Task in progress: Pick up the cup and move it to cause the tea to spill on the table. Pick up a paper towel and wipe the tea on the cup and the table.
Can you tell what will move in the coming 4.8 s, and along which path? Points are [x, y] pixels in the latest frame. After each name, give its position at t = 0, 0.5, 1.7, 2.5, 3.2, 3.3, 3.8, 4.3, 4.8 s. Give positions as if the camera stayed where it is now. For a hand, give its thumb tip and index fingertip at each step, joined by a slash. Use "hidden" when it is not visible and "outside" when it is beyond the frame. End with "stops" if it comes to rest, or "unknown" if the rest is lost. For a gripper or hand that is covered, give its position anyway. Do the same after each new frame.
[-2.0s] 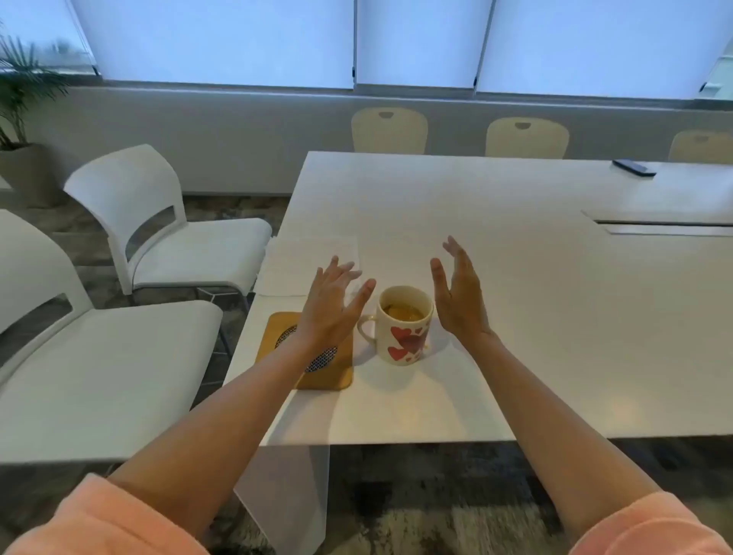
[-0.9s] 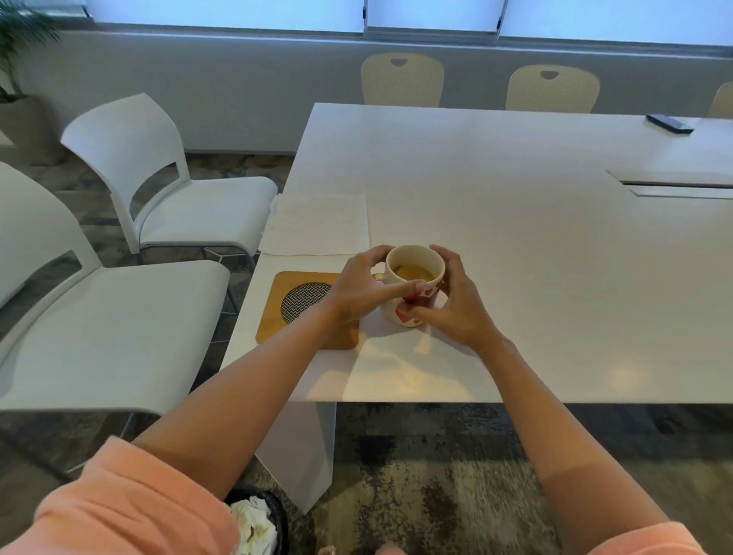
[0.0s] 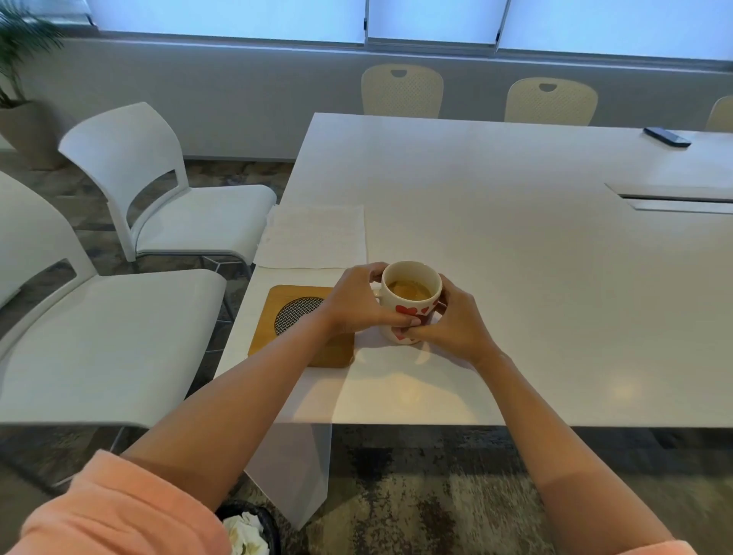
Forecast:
white mug with red hearts: [409, 302] [431, 275] [467, 247] stops
left hand: [419, 316]/[409, 275] [435, 290]/[427, 250] [463, 258]/[448, 235] [409, 263]/[401, 246] [367, 267]/[348, 250] [370, 266]/[351, 253] [357, 254]/[351, 258] [343, 242]/[341, 246] [321, 222]/[325, 228]
right hand: [394, 322]/[413, 273] [414, 300]/[434, 251] [452, 263]/[471, 231] [460, 239]/[497, 208] [407, 264]/[406, 244] [405, 265]/[403, 246] [401, 264]/[397, 248] [367, 271]/[361, 254] [362, 270]/[348, 260]

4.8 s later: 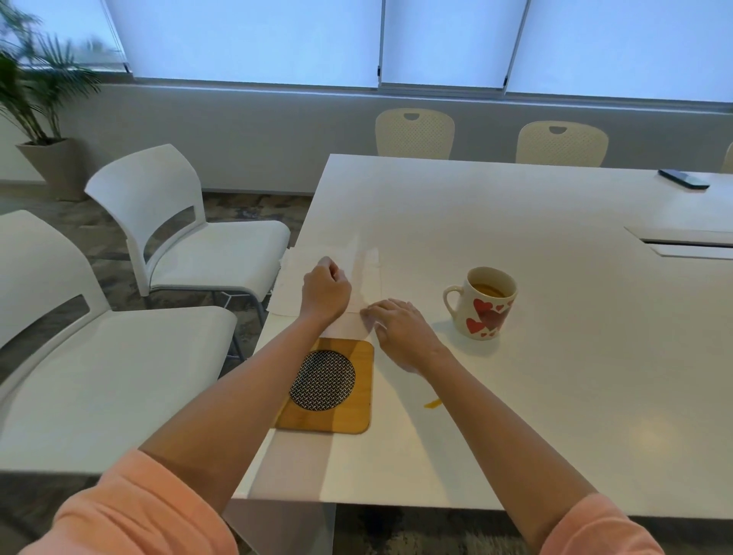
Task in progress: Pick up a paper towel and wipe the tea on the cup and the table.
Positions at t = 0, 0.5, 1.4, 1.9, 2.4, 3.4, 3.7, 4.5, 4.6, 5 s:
white mug with red hearts: [486, 303] [486, 303] [486, 303] [486, 303] [486, 303] [495, 300] [497, 294] [536, 252] [542, 250] [542, 248]
white paper towel: [321, 275] [300, 244] [409, 268] [474, 296] [572, 300] [550, 327] [550, 329] [539, 306] [538, 306] [524, 306]
left hand: [337, 270]/[341, 277] [284, 209]/[293, 213] [383, 215]/[412, 218] [452, 219]/[482, 224] [500, 248]/[486, 233] [523, 307]/[481, 280] [525, 300]/[482, 273] [562, 243]/[516, 219] [566, 240]/[520, 217] [565, 234]/[519, 213]
right hand: [378, 321]/[363, 309] [370, 319]/[361, 312] [401, 272]/[409, 251] [470, 282]/[469, 275] [593, 289]/[585, 278] [569, 319]/[558, 310] [570, 323]/[559, 314] [547, 292]/[540, 280] [545, 290]/[541, 276] [538, 286]/[537, 270]

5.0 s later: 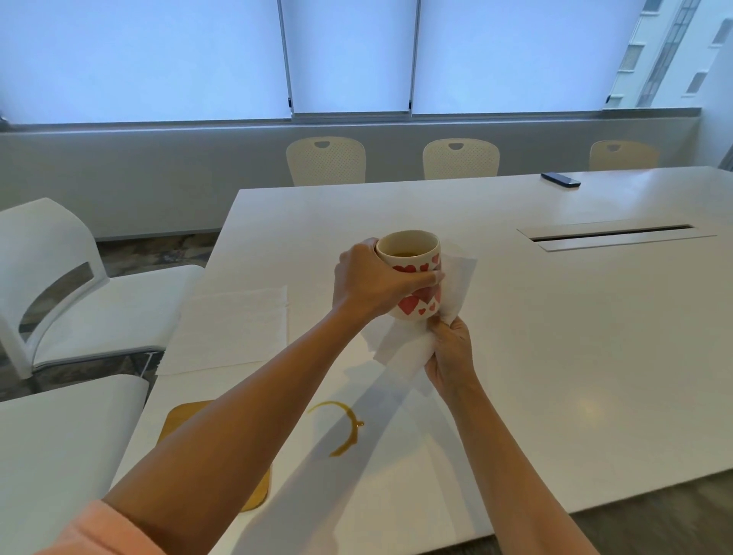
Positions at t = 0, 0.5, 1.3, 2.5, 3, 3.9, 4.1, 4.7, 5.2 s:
white mug with red hearts: [410, 275] [407, 275] [373, 274] [392, 298] [392, 303] [360, 285] [344, 283] [324, 292] [314, 296]
white paper towel: [421, 326] [383, 351] [383, 359] [430, 329] [414, 348] [426, 357] [432, 346] [441, 326] [416, 319]
left hand: [431, 257]/[394, 239] [425, 259]/[386, 241] [401, 261]/[359, 242] [422, 281]/[381, 254] [418, 282]/[381, 260] [387, 265]/[349, 248] [377, 265]/[338, 249] [357, 280]/[319, 265] [345, 286]/[308, 273]
right hand: [428, 306]/[423, 291] [390, 322]/[384, 309] [398, 339]/[385, 330] [418, 320]/[416, 304] [411, 315]/[396, 309] [419, 369]/[414, 359] [425, 338]/[416, 323] [449, 339]/[426, 303] [391, 323]/[395, 307]

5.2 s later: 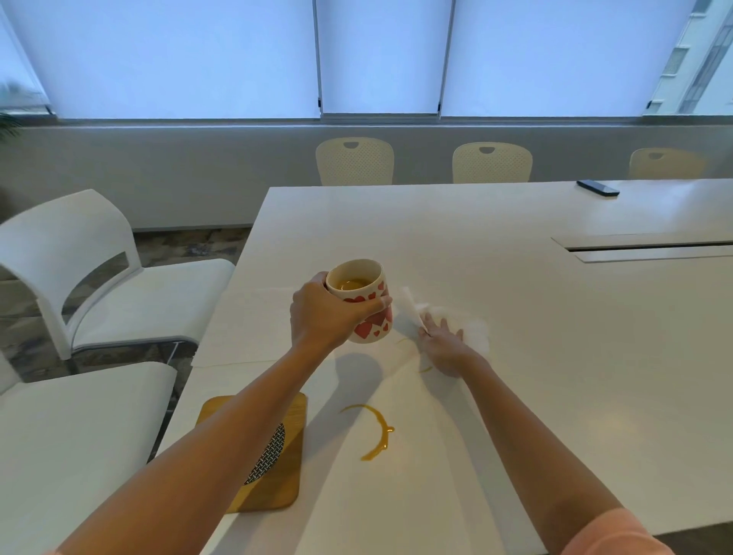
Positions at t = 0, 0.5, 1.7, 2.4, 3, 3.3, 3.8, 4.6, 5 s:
white mug with red hearts: [361, 300] [364, 303] [380, 321] [386, 316] [384, 316] [392, 319] [403, 324] stops
white paper towel: [447, 326] [428, 348] [455, 379] [454, 361] [453, 353] [445, 384] [449, 390] [444, 396] [455, 395]
left hand: [382, 289]/[344, 274] [387, 292]/[348, 273] [404, 309]/[362, 290] [411, 305]/[370, 289] [408, 305]/[366, 290] [418, 308]/[376, 293] [432, 318]/[389, 300] [416, 329]/[371, 305] [362, 350]/[338, 335]
right hand: [422, 328]/[425, 312] [397, 351]/[392, 333] [432, 390]/[425, 362] [466, 381]/[430, 348] [455, 375]/[422, 350] [485, 406]/[442, 388] [490, 412]/[446, 400] [436, 410]/[449, 391] [435, 403]/[453, 379]

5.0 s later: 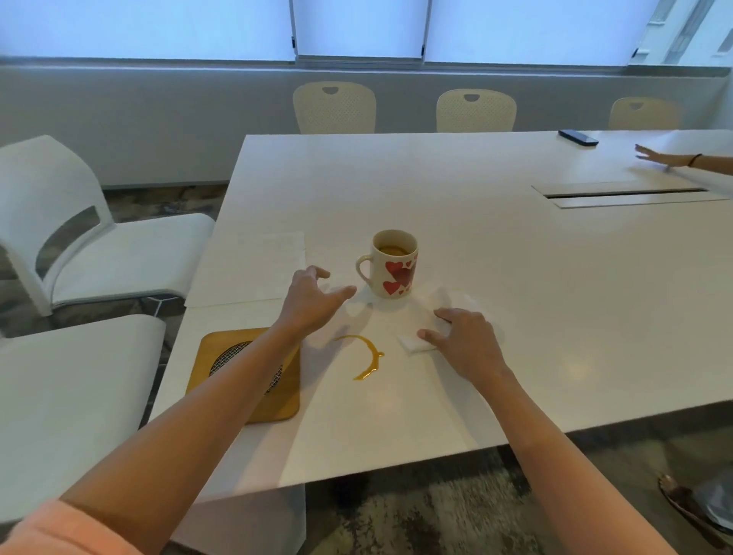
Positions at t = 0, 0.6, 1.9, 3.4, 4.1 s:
white paper towel: [439, 324] [358, 322] [374, 340] [395, 395] [427, 427]
left hand: [353, 285]/[328, 274] [317, 303]/[306, 294] [346, 314]/[343, 321] [343, 305]/[333, 326] [344, 307]/[333, 331]
right hand: [421, 331]/[437, 311] [372, 316]/[353, 313] [363, 361]/[341, 344] [420, 394]/[393, 402] [421, 405]/[403, 407]

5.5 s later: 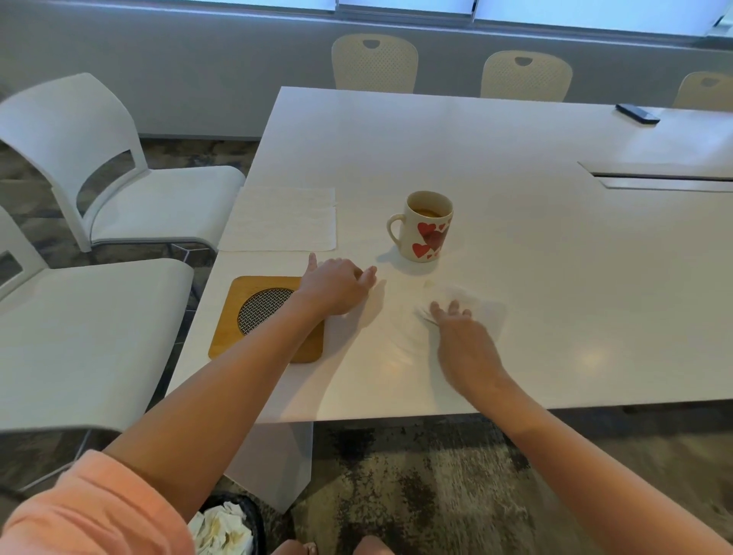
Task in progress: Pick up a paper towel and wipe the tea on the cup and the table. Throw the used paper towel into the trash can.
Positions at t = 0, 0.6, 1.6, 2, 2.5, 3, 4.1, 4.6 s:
white paper towel: [464, 317] [404, 347] [420, 381] [416, 404] [396, 361] [316, 368] [127, 531] [146, 550]
left hand: [371, 265]/[358, 285] [370, 264]/[359, 283] [378, 263]/[354, 286] [358, 230]/[363, 258] [396, 271]/[401, 297] [308, 350]/[317, 365] [106, 534]/[102, 533] [120, 483]/[112, 487]
right hand: [459, 331]/[438, 294] [449, 377]/[383, 343] [466, 433]/[402, 392] [454, 420]/[398, 415] [411, 355]/[396, 346] [336, 341]/[314, 346] [252, 309]/[226, 311] [286, 313]/[265, 307]

